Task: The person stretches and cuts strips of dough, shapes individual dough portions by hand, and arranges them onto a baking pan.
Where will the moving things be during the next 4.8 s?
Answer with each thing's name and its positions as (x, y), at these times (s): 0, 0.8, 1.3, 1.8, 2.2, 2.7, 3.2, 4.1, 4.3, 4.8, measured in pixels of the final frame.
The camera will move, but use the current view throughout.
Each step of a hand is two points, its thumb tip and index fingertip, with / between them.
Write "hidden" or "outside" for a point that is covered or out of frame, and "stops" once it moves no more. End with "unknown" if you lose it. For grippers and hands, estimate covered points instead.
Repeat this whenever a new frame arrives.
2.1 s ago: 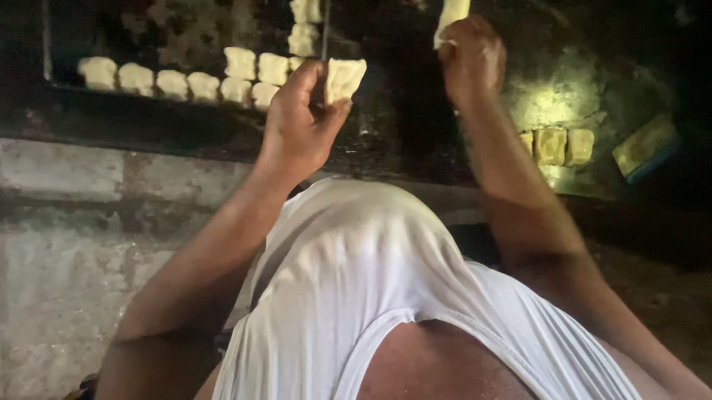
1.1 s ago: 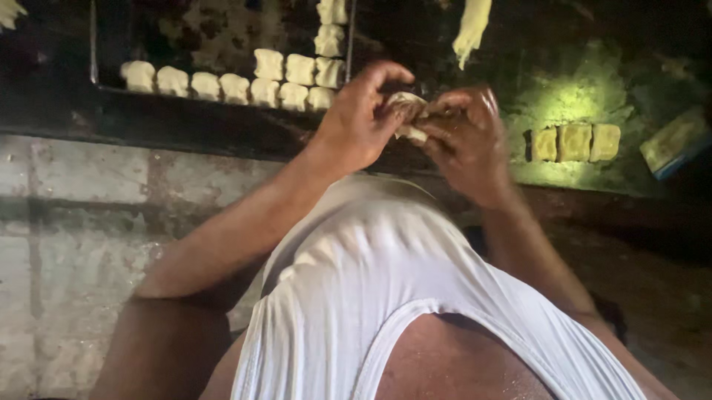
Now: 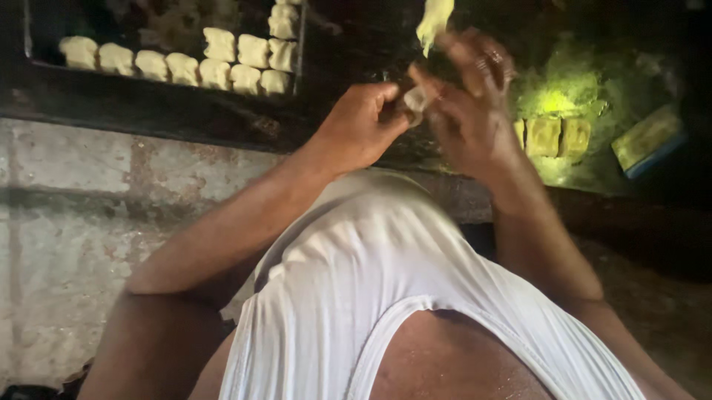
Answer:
dough piece: (416, 101) (394, 109) (267, 66) (222, 46) (202, 54) (191, 28) stops
dough piece: (517, 133) (517, 133) (517, 133) (517, 133) (517, 133) (502, 141) (387, 93) (394, 67) (393, 83) (402, 84)
left hand: (406, 124)/(402, 116) (223, 65)/(208, 31) (243, 49)/(239, 24) (255, 52)/(258, 36) (247, 62)/(247, 46) (284, 62)/(284, 29) (391, 116)/(389, 102) (391, 88)/(400, 72) (414, 107)/(415, 91) (407, 84)/(408, 69)
right hand: (434, 103)/(421, 78) (423, 105)/(418, 89) (313, 62)/(309, 41) (470, 91)/(466, 88) (518, 108)/(507, 101) (523, 139)/(526, 116) (419, 101)/(426, 95) (428, 74)/(431, 58) (412, 83)/(414, 71) (418, 117)/(425, 106)

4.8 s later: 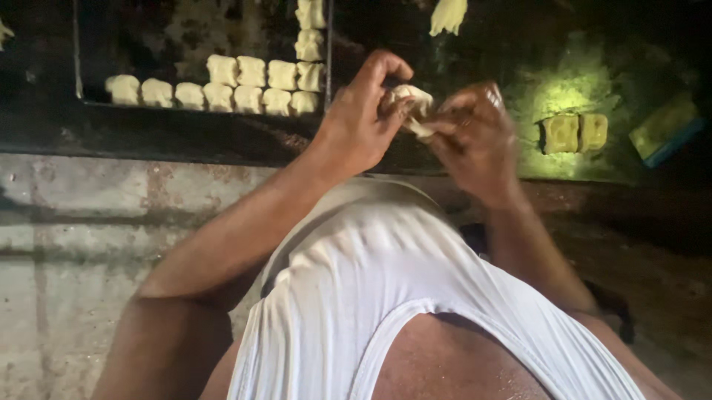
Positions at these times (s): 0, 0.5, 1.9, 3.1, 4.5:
dough piece: (413, 109) (432, 120) (391, 125) (213, 79) (169, 77)
dough piece: (561, 133) (561, 133) (561, 133) (561, 133) (408, 124)
left hand: (413, 104)/(413, 89) (431, 137)/(436, 102) (195, 90)/(188, 70) (218, 81)/(226, 62) (403, 118)/(404, 110)
right hand: (424, 132)/(430, 122) (447, 96)/(452, 86) (414, 113)/(412, 105) (486, 108)/(476, 105) (408, 144)/(417, 134)

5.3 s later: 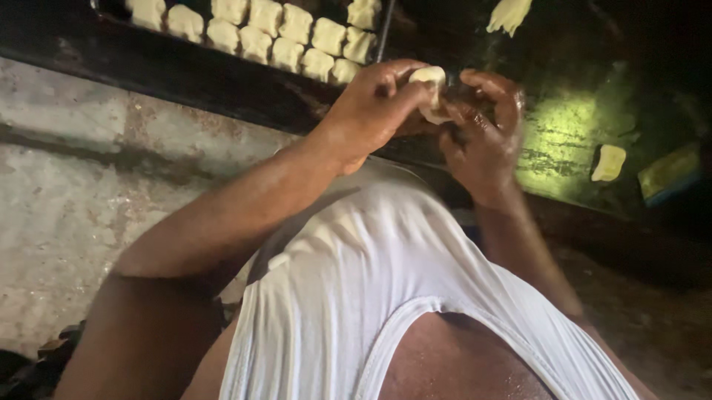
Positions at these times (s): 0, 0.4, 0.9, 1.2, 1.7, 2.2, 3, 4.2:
dough piece: (429, 89) (345, 82) (99, 6) (207, 9) (163, 2) stops
dough piece: (609, 163) (609, 163) (609, 163) (609, 163) (609, 163) (601, 178) (456, 116) (404, 79)
left hand: (428, 91)/(439, 78) (366, 97)/(359, 62) (178, 19)/outside (222, 17)/(227, 4) (234, 13)/outside (435, 111)/(454, 86) (442, 106)/(445, 86) (410, 86)/(414, 68)
right hand: (424, 124)/(441, 94) (394, 90)/(367, 59) outside (373, 2)/outside (668, 174)/(665, 159) (590, 192)/(599, 185) (458, 137)/(467, 130) (507, 35)/(506, 22)

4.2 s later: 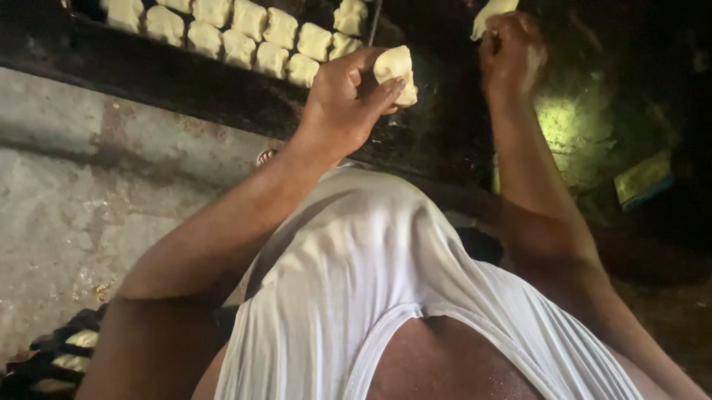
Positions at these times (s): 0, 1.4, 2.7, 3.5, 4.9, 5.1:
dough piece: (395, 73) (236, 39) (189, 1) outside stops
long dough strip: (494, 14) (519, 11) (519, 11) (501, 26) (531, 140) (536, 140)
left hand: (401, 81)/(404, 63) (249, 70)/(214, 13) outside (470, 75)/(479, 19) (504, 142)/(525, 121) (508, 138)/(532, 109)
right hand: (495, 31)/(494, 18) (266, 31)/(260, 18) (551, 94)/(545, 91) (528, 38)/(550, 9) (520, 154)/(543, 123) (507, 155)/(538, 121)

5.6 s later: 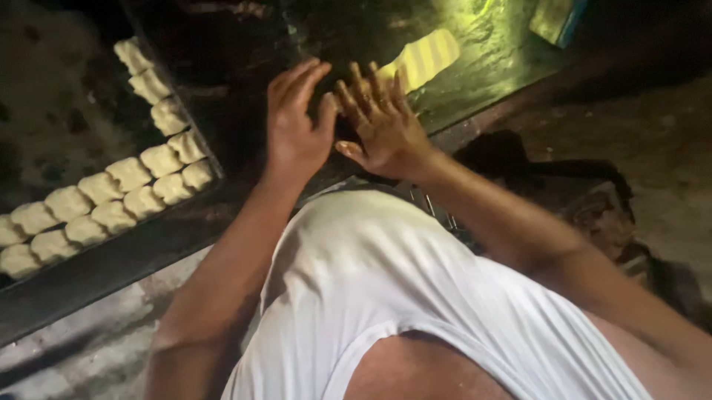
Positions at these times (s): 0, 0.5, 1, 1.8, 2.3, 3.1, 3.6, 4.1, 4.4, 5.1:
long dough strip: (412, 67) (378, 78) (364, 84) hidden hidden hidden hidden hidden hidden hidden
blue-handled dough scraper: (558, 19) outside (422, 22) (473, 23) (458, 25) stops
dough piece: hidden hidden hidden (315, 116) (327, 114) (252, 145) (252, 137) (275, 139) (261, 117) (328, 82)
left hand: (329, 99)/(326, 67) (322, 123)/(306, 97) (314, 124)/(301, 105) (298, 132)/(284, 115) (306, 123)/(291, 101) (258, 142)/(266, 138) (235, 142)/(233, 129) (289, 146)/(292, 138) (285, 131)/(284, 107) (340, 90)/(331, 68)
right hand: (338, 140)/(343, 78) (538, 4)/outside (445, 8)/outside (481, 12)/outside (367, 90)/(356, 78) (266, 122)/(263, 108) (272, 117)/(258, 111) (291, 100)/(293, 102) (317, 125)/(301, 128) (407, 88)/(403, 81)

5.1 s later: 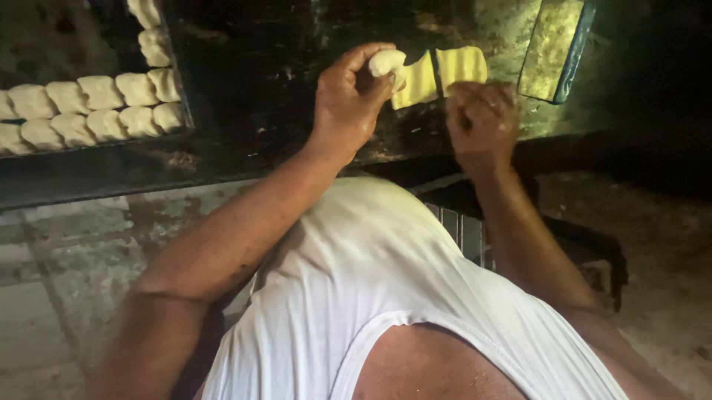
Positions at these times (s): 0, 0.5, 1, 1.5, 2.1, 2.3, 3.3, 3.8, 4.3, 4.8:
dough piece: (386, 64) (422, 61) (364, 64) (268, 89) (299, 89) (273, 88) (137, 49) (103, 56) stops
dough piece: (415, 82) (415, 82) (415, 82) (415, 82) (415, 82) (415, 82) (415, 82) (440, 87) (395, 104) (391, 91)
left hand: (394, 77)/(392, 53) (423, 77)/(423, 51) (381, 76)/(389, 44) (321, 76)/(325, 54) (185, 61)/(138, 6) (115, 74)/(65, 40) (193, 39)/(196, 25) (229, 58)/(234, 9) (387, 99)/(394, 97) (388, 109)/(377, 105)
right hand: (457, 98)/(456, 90) (462, 88)/(462, 87) (409, 102)/(402, 78) (346, 66)/(323, 47) (348, 76)/(343, 48) (326, 95)/(317, 59) (376, 90)/(370, 83) (462, 75)/(462, 57) (402, 107)/(407, 86) (405, 90)/(403, 71)

